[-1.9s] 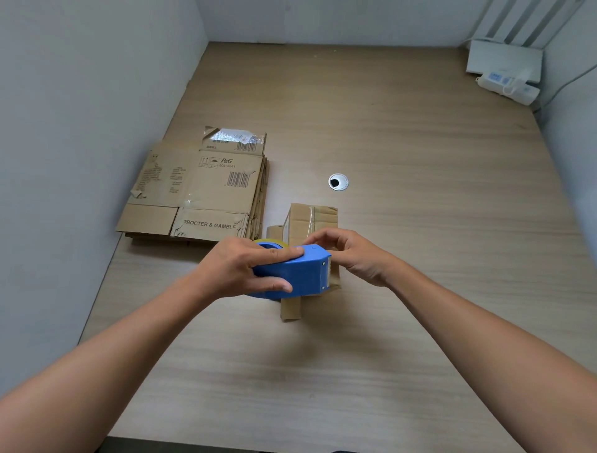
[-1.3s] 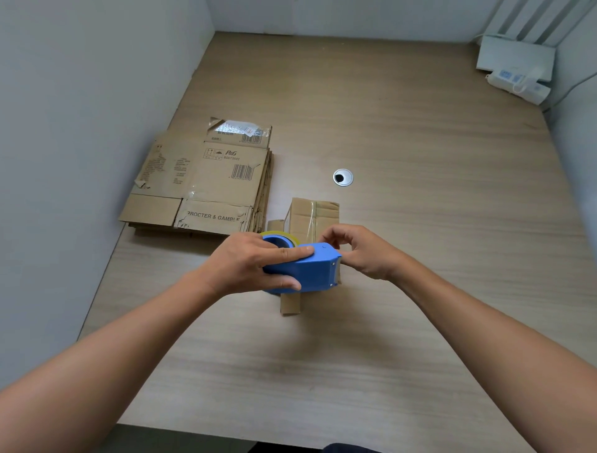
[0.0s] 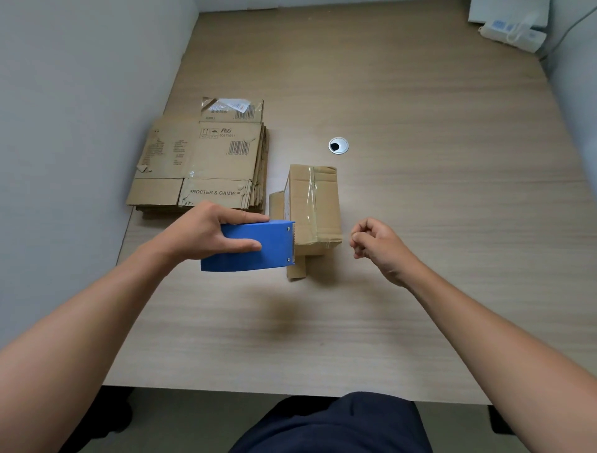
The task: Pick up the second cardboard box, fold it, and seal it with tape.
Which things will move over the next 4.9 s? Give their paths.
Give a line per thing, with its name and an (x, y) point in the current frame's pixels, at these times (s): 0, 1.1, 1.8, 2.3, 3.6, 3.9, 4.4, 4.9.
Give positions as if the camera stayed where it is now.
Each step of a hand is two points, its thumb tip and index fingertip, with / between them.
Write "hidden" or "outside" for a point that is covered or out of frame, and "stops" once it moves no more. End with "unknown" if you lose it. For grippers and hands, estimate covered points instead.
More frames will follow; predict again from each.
blue tape dispenser: (250, 246) (248, 247) (244, 248) (233, 249) (215, 253) (226, 250) (230, 250) (215, 255)
left hand: (258, 243)/(269, 215) (256, 241)/(265, 218) (251, 244)/(258, 221) (238, 247)/(247, 224) (224, 250)/(232, 228) (238, 245)/(243, 222) (241, 243)/(243, 218) (225, 247)/(221, 224)
right hand: (357, 239)/(354, 238) (342, 239)/(341, 235) (295, 236)/(291, 211) (287, 241)/(284, 211) (278, 241)/(274, 213) stops

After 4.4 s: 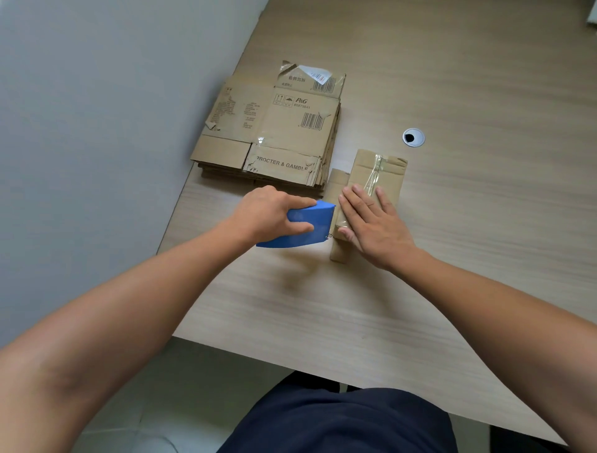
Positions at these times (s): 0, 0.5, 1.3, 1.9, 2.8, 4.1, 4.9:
blue tape dispenser: (298, 226) (279, 228) (286, 223) (302, 226) (425, 222) (332, 136) (332, 138)
small brown cardboard box: (370, 199) (370, 199) (372, 203) (371, 212) (377, 208) stops
left hand: (311, 221)/(315, 196) (292, 222)/(289, 197) (298, 217)/(296, 189) (309, 227)/(309, 194) (423, 224)/(438, 180) (340, 131)/(353, 116) (344, 125)/(350, 123)
right hand: (343, 224)/(348, 194) (343, 224)/(347, 195) (336, 214)/(344, 195) (368, 216)/(362, 197) (440, 209)/(433, 184) (427, 164)/(436, 154) (420, 172)/(428, 162)

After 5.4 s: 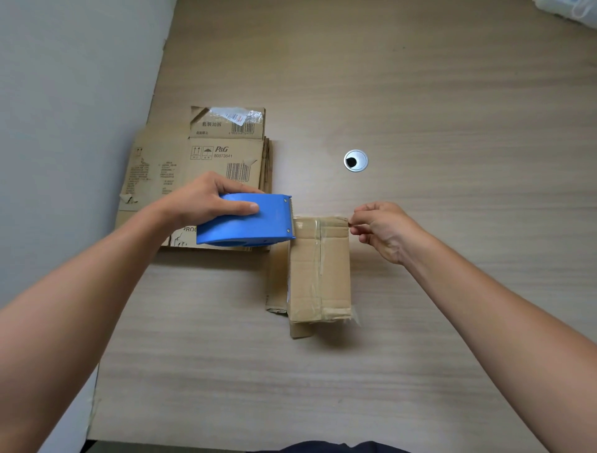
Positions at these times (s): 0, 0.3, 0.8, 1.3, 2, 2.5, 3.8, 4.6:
blue tape dispenser: (247, 219) (249, 221) (247, 220) (239, 224) (251, 235) (224, 249) (226, 262) (238, 291)
small brown cardboard box: (316, 271) (316, 271) (317, 272) (314, 271) (322, 279) (317, 288) (318, 287) (318, 297)
left hand: (257, 206)/(265, 196) (259, 206)/(267, 196) (254, 206)/(261, 194) (245, 212)/(253, 199) (253, 223)/(262, 209) (227, 241)/(241, 225) (235, 247)/(239, 237) (238, 278)/(230, 256)
right hand: (352, 223)/(357, 216) (354, 221)/(369, 209) (319, 228)/(315, 214) (310, 221)/(308, 209) (315, 228)/(312, 221) (287, 242)/(295, 242) (285, 238)/(289, 240) (290, 247)/(292, 245)

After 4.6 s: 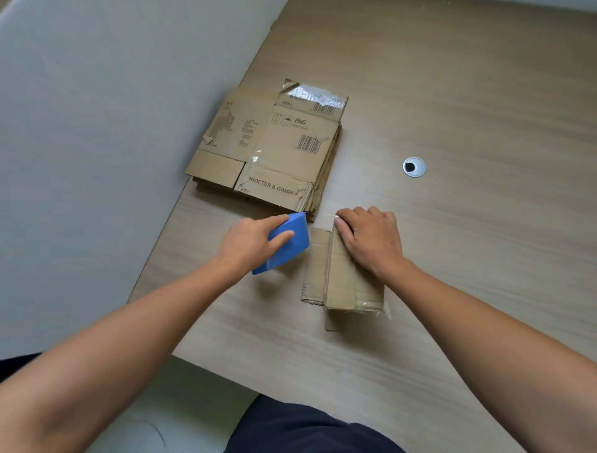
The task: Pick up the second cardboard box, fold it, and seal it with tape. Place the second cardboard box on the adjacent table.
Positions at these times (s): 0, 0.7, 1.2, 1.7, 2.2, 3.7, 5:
blue tape dispenser: (282, 243) (243, 245) (243, 251) stops
small brown cardboard box: (351, 269) (341, 295) (344, 296) (349, 298) (346, 298) (347, 307) (352, 297)
left hand: (288, 229)/(285, 211) (259, 253)/(244, 229) (325, 239)/(323, 217) (334, 247)/(336, 232) (332, 250)/(331, 236) (339, 260)/(333, 236) (375, 275)/(338, 230)
right hand: (341, 217)/(340, 219) (335, 244)/(340, 240) (356, 255)/(352, 230) (366, 269)/(375, 245) (376, 249)/(369, 260) (355, 290)/(388, 268) (374, 303)/(376, 277)

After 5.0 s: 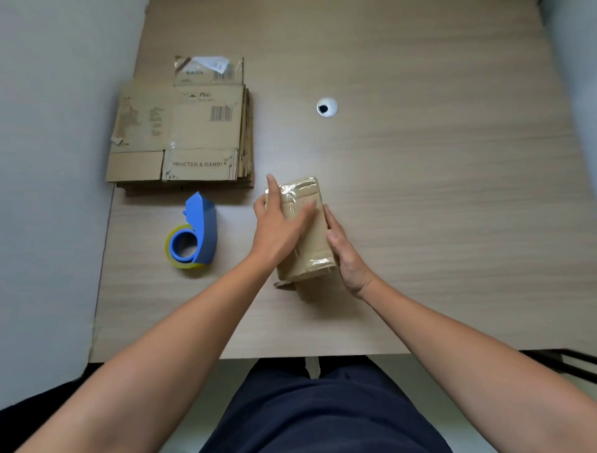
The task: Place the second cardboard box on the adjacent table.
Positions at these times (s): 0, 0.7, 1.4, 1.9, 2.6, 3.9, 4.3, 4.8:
small brown cardboard box: (302, 231) (324, 183) (341, 202) (333, 197) (337, 198) (340, 193) (365, 202) (560, 296)
left hand: (313, 201)/(270, 176) (295, 159)/(295, 155) (327, 198)/(309, 186) (303, 206)/(312, 194) (336, 238)/(326, 188) (329, 215)/(308, 167) (336, 203)/(335, 166) (516, 265)/(552, 226)
right hand: (321, 227)/(318, 207) (338, 188)/(348, 155) (337, 209)/(329, 180) (349, 201)/(349, 172) (350, 168)/(349, 154) (374, 194)/(379, 188) (399, 213)/(405, 227) outside

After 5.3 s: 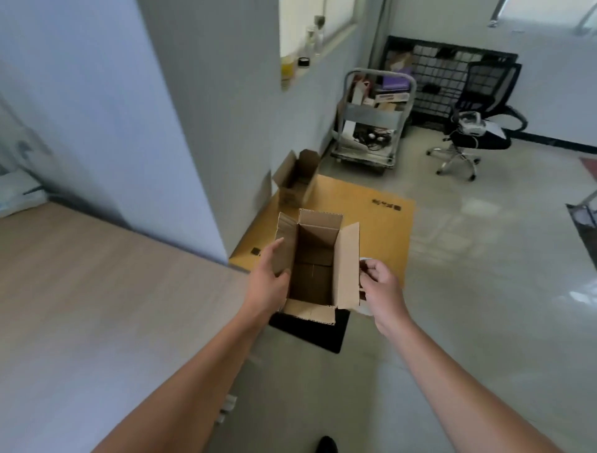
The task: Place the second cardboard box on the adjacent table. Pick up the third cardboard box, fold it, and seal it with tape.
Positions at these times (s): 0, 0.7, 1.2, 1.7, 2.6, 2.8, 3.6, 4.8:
small brown cardboard box: (314, 266) (350, 188) (350, 171) (342, 174) (348, 169) (348, 169) hidden hidden
left hand: (285, 271)/(282, 237) (329, 186)/(330, 165) (335, 166)/(334, 151) (327, 174)/(328, 167) (286, 209)/(292, 197) (238, 256)/(241, 239) outside outside
right hand: (358, 271)/(354, 268) (383, 196)/(380, 197) (375, 180)/(368, 176) (365, 180)/(363, 179) (331, 196)/(332, 200) (290, 217)/(295, 223) outside outside

